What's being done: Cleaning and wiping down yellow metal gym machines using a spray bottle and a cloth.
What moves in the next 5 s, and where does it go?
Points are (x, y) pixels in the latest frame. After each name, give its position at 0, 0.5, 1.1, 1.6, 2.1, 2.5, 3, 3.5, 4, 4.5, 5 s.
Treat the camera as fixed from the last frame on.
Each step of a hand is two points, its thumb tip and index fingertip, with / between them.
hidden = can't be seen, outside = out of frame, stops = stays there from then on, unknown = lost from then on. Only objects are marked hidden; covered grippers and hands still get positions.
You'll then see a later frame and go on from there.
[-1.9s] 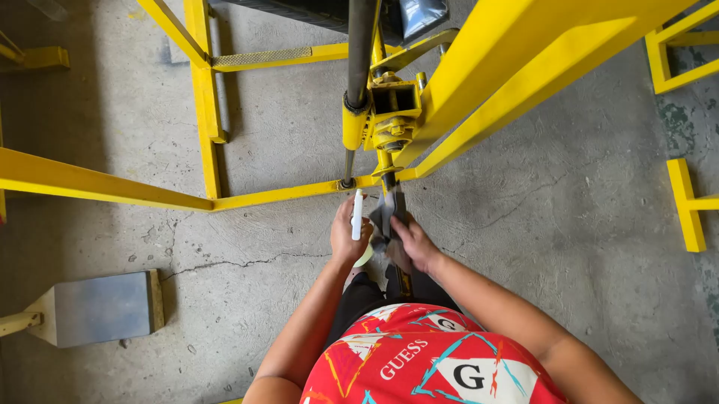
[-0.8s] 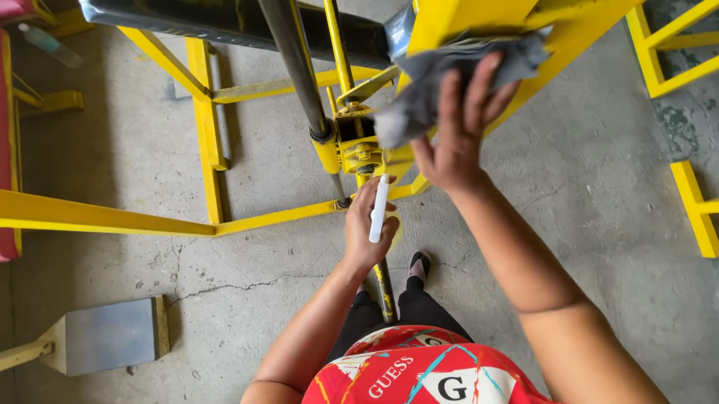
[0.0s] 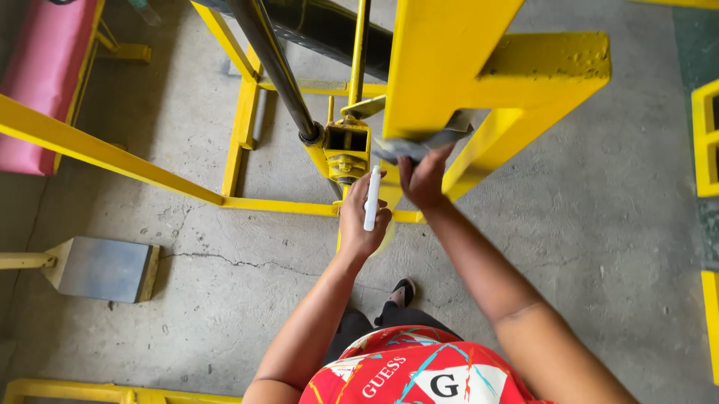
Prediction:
spray bottle with white trigger: (374, 213) (392, 208) (392, 215) (373, 210) (365, 202) (358, 204) (368, 204) (427, 199) (490, 183) (483, 204) (486, 190)
grey cleaning cloth: (418, 146) (445, 133) (441, 130) (428, 129) (441, 141) (420, 128) (447, 117) (536, 40) (510, 61) (511, 111) (536, 124)
left hand: (380, 211)/(381, 172) (398, 207)/(394, 168) (400, 214)/(394, 176) (383, 210)/(375, 168) (373, 207)/(380, 160) (368, 207)/(376, 161) (371, 214)/(391, 171) (429, 208)/(452, 165) (499, 198)/(511, 146) (496, 201)/(484, 168) (495, 194)/(486, 150)
right hand: (401, 159)/(438, 141) (427, 150)/(423, 137) (432, 141)/(430, 121) (409, 154)/(435, 125) (428, 156)/(425, 143) (408, 149)/(410, 128) (410, 146)/(432, 127) (488, 101)/(501, 45) (499, 116)/(488, 112) (483, 157)/(487, 130) (510, 155)/(504, 132)

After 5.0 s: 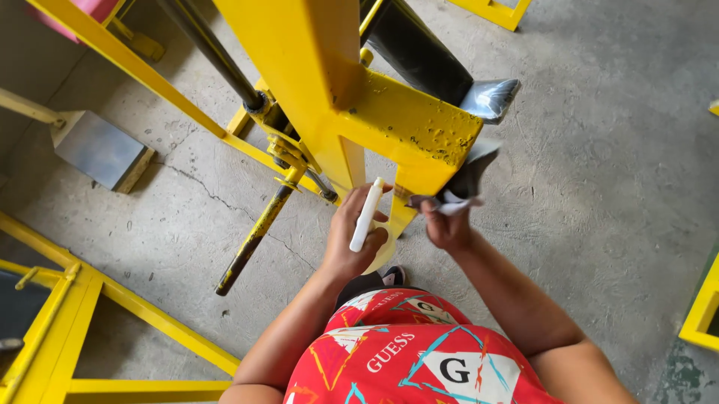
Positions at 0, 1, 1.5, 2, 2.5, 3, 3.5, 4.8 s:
spray bottle with white trigger: (368, 226) (362, 201) (379, 214) (434, 229) (446, 245) (470, 292) (489, 279) (454, 222)
grey cleaning cloth: (463, 185) (448, 156) (444, 182) (431, 132) (437, 139) (408, 205) (399, 198) (349, 199)
left hand: (377, 233)/(387, 187) (375, 207)/(385, 182) (397, 217)/(377, 164) (450, 234)/(415, 185) (456, 244)/(423, 204) (475, 286)/(446, 256) (495, 275)/(466, 246) (457, 212)/(419, 205)
right hand: (427, 204)/(430, 179) (446, 189)/(438, 165) (427, 186)/(417, 200) (436, 194)/(416, 181) (428, 185)/(411, 175) (422, 217)/(406, 216) (410, 214)/(399, 198) (364, 160)/(361, 178)

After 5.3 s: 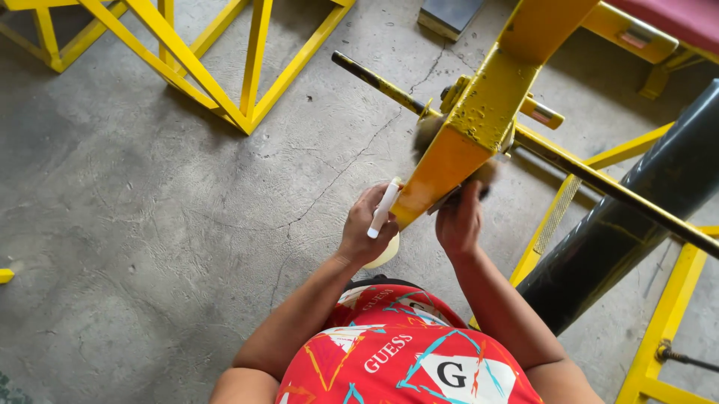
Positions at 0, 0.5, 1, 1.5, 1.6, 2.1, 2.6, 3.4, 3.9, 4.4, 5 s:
spray bottle with white trigger: (383, 219) (376, 218) (303, 198) (183, 168) (142, 158) (157, 139) (193, 52) outside outside outside outside
grey cleaning cloth: (466, 180) (428, 224) (352, 207) (230, 151) (212, 138) (167, 61) outside outside outside outside outside
left hand: (392, 222)/(399, 187) (382, 221)/(392, 187) (311, 198)/(311, 160) (181, 178)/(156, 117) (166, 171)/(139, 116) (174, 150)/(161, 112) (199, 61)/(194, 31) outside outside outside outside
right hand: (473, 187)/(447, 179) (415, 222)/(412, 219) (352, 196)/(332, 195) (221, 158)/(211, 157) (206, 148)/(206, 143) (188, 58)/(171, 46) outside outside outside outside outside

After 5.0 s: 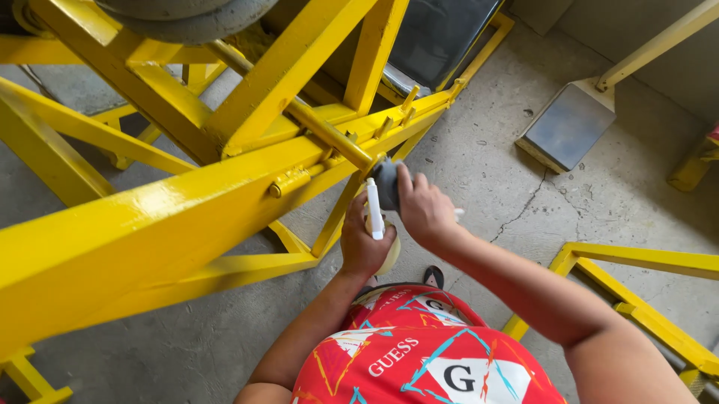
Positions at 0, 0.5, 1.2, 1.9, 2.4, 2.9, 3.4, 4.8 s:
spray bottle with white trigger: (377, 222) (413, 238) (397, 241) (432, 266) (449, 282) (382, 236) (341, 222) (351, 206)
grey cleaning cloth: (390, 185) (429, 213) (421, 202) (458, 231) (521, 260) (408, 204) (346, 161) (340, 147)
left hand: (390, 225)/(368, 192) (422, 240)/(400, 210) (407, 241)/(387, 213) (433, 277)/(441, 237) (448, 294)/(469, 260) (395, 245)/(385, 204) (357, 223)/(333, 183) (363, 203)/(336, 176)
right hand: (405, 200)/(405, 165) (422, 210)/(415, 214) (439, 230)/(419, 196) (460, 252)/(452, 226) (514, 273)/(532, 261) (416, 229)/(411, 188) (353, 181)/(340, 145) (359, 174)/(355, 132)

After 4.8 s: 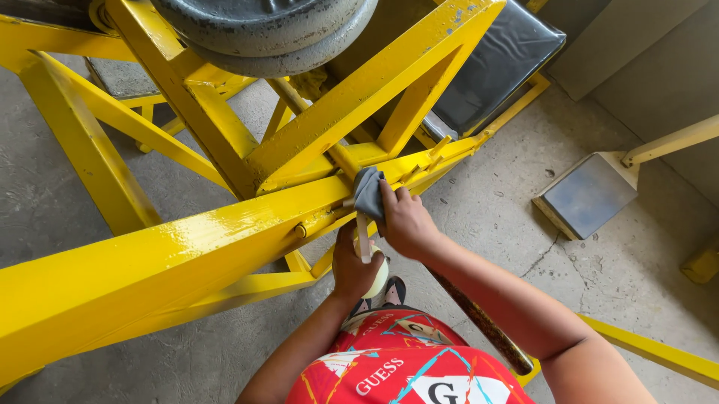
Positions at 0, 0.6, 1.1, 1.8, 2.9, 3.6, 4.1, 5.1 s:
spray bottle with white trigger: (367, 252) (372, 245) (376, 274) (371, 253) (327, 273) (282, 298) (269, 309) (228, 345)
grey cleaning cloth: (368, 193) (403, 200) (372, 224) (399, 208) (314, 193) (350, 192) (294, 244) (264, 263)
left hand: (380, 252)/(358, 220) (385, 248)/(365, 215) (382, 247)/(359, 220) (386, 254)/(363, 224) (344, 273)/(310, 244) (302, 295)/(272, 266) (289, 306)/(264, 285) (252, 333)/(205, 313)
right hand: (382, 223)/(386, 181) (399, 197)/(388, 210) (386, 240)/(377, 220) (404, 197)/(380, 214) (324, 227)/(317, 209) (341, 206)/(336, 207) (302, 260)/(284, 246) (259, 275)/(250, 255)

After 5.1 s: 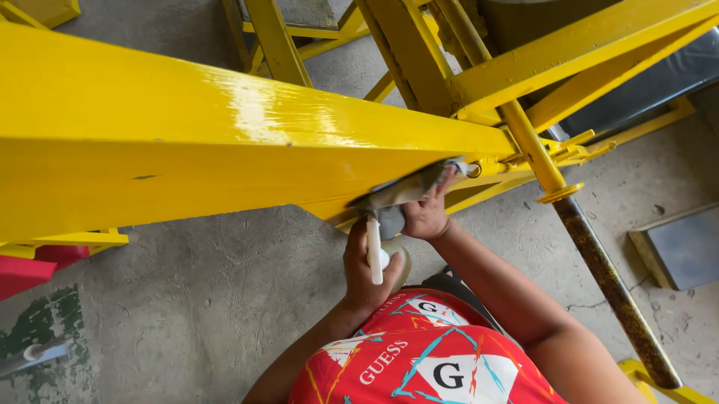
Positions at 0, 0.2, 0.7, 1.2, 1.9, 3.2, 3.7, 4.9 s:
spray bottle with white trigger: (379, 256) (381, 255) (411, 243) (426, 242) (424, 246) (391, 271) (347, 278) (289, 285)
grey cleaning cloth: (402, 196) (409, 202) (448, 201) (463, 203) (491, 171) (416, 184) (367, 190) (310, 190)
left hand: (398, 254)/(371, 219) (403, 256)/(375, 218) (427, 245)/(405, 209) (443, 243)/(420, 208) (439, 246)/(417, 211) (405, 269)/(372, 244) (361, 277)/(329, 252) (304, 286)/(282, 253)
right hand: (392, 208)/(393, 184) (398, 209)/(396, 192) (440, 220)/(459, 189) (471, 215)/(476, 187) (479, 184)/(498, 157) (400, 199)/(404, 177) (366, 207)/(355, 195) (308, 202)/(291, 184)

